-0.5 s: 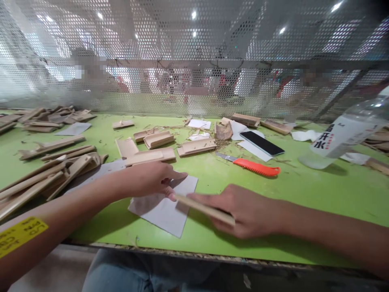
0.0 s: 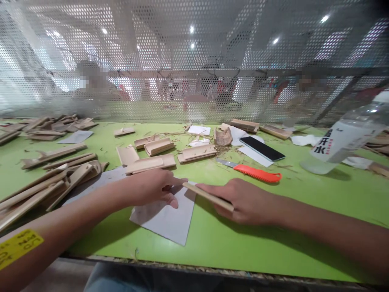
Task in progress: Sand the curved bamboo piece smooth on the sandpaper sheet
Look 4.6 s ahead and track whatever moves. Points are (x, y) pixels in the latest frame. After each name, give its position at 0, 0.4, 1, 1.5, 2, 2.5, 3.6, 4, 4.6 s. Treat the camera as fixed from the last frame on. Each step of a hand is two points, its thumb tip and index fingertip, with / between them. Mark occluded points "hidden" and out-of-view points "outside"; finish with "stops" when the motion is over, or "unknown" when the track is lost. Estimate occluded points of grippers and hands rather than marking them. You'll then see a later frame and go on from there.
curved bamboo piece: (208, 197) (209, 222) (216, 174) (217, 174) (206, 203) (209, 186) (214, 180) (206, 185) (206, 204)
right hand: (214, 210)/(193, 191) (219, 228)/(197, 228) (216, 174)/(218, 186) (217, 174)/(221, 189) (210, 204)/(202, 206) (213, 201)/(195, 197) (218, 178)/(231, 189) (207, 191)/(228, 198) (208, 210)/(200, 210)

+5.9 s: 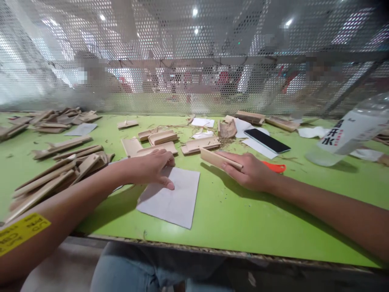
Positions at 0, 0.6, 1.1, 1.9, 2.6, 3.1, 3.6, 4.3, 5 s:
curved bamboo piece: (220, 161) (225, 149) (224, 151) (230, 149) (227, 171) (218, 176) (214, 181) (216, 183) (221, 194)
white sandpaper sheet: (170, 195) (178, 150) (183, 147) (190, 178) (189, 209) (186, 204) (186, 205) (185, 206) (183, 211)
left hand: (176, 188)/(172, 168) (178, 145)/(168, 135) (177, 144)/(171, 143) (186, 162)/(176, 165) (194, 183)/(173, 183) (192, 181)/(173, 183) (188, 181)/(172, 181) (189, 182)/(173, 182) (191, 184)/(173, 186)
right hand: (222, 166)/(212, 153) (225, 155)/(217, 143) (224, 155)/(215, 147) (229, 144)/(234, 155) (228, 164)/(240, 181) (226, 183)/(214, 180) (213, 187)/(199, 183) (219, 193)/(201, 188) (224, 196)/(207, 197)

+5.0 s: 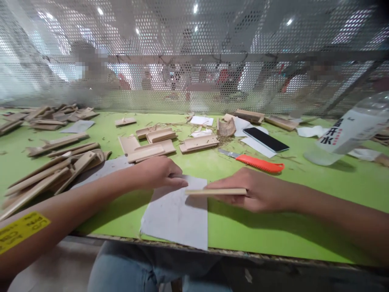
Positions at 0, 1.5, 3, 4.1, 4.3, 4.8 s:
curved bamboo piece: (216, 192) (212, 187) (215, 171) (212, 191) (215, 173) (213, 191)
white sandpaper sheet: (177, 210) (180, 204) (178, 202) (177, 207) (178, 203) (176, 207)
right hand: (219, 194)/(202, 195) (211, 187)/(215, 196) (215, 184)/(203, 183) (215, 194)/(193, 179) (215, 187)/(196, 173) (217, 196)/(193, 182)

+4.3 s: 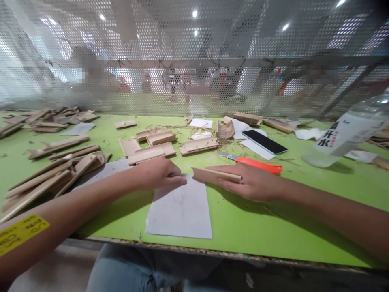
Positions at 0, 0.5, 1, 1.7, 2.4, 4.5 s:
curved bamboo piece: (216, 176) (214, 194) (214, 193) (214, 199) (214, 185) (217, 186)
right hand: (217, 190)/(197, 176) (219, 198)/(195, 185) (219, 203)/(193, 189) (220, 200)/(194, 190) (219, 194)/(197, 185) (223, 194)/(201, 185)

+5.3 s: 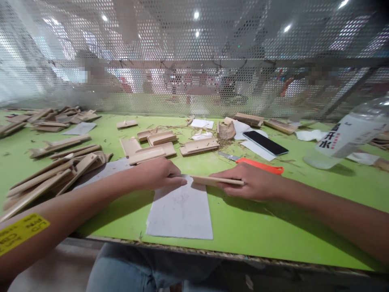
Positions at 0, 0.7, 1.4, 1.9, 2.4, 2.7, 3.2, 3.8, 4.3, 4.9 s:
curved bamboo piece: (218, 182) (217, 176) (217, 173) (213, 194) (212, 189) (212, 187) (211, 193) (214, 194) (213, 182) (215, 184)
right hand: (223, 191)/(206, 187) (221, 185)/(205, 179) (218, 175)/(222, 186) (215, 193)/(202, 190) unknown

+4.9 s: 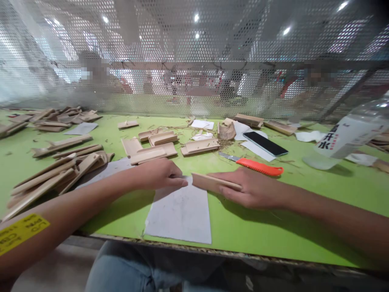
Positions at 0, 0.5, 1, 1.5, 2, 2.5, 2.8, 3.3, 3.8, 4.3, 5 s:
curved bamboo piece: (216, 183) (215, 203) (216, 181) (215, 192) (216, 192) (216, 183) (215, 181) (216, 199) (217, 182) (215, 186) (213, 188)
right hand: (219, 199)/(200, 193) (220, 203)/(200, 199) (220, 193)/(205, 190) (221, 197)/(204, 193) (220, 197)/(207, 198) (221, 197)/(213, 200) (220, 195)/(212, 197) (223, 201)/(212, 205) (222, 196)/(205, 194) (223, 196)/(199, 186) (219, 199)/(200, 185)

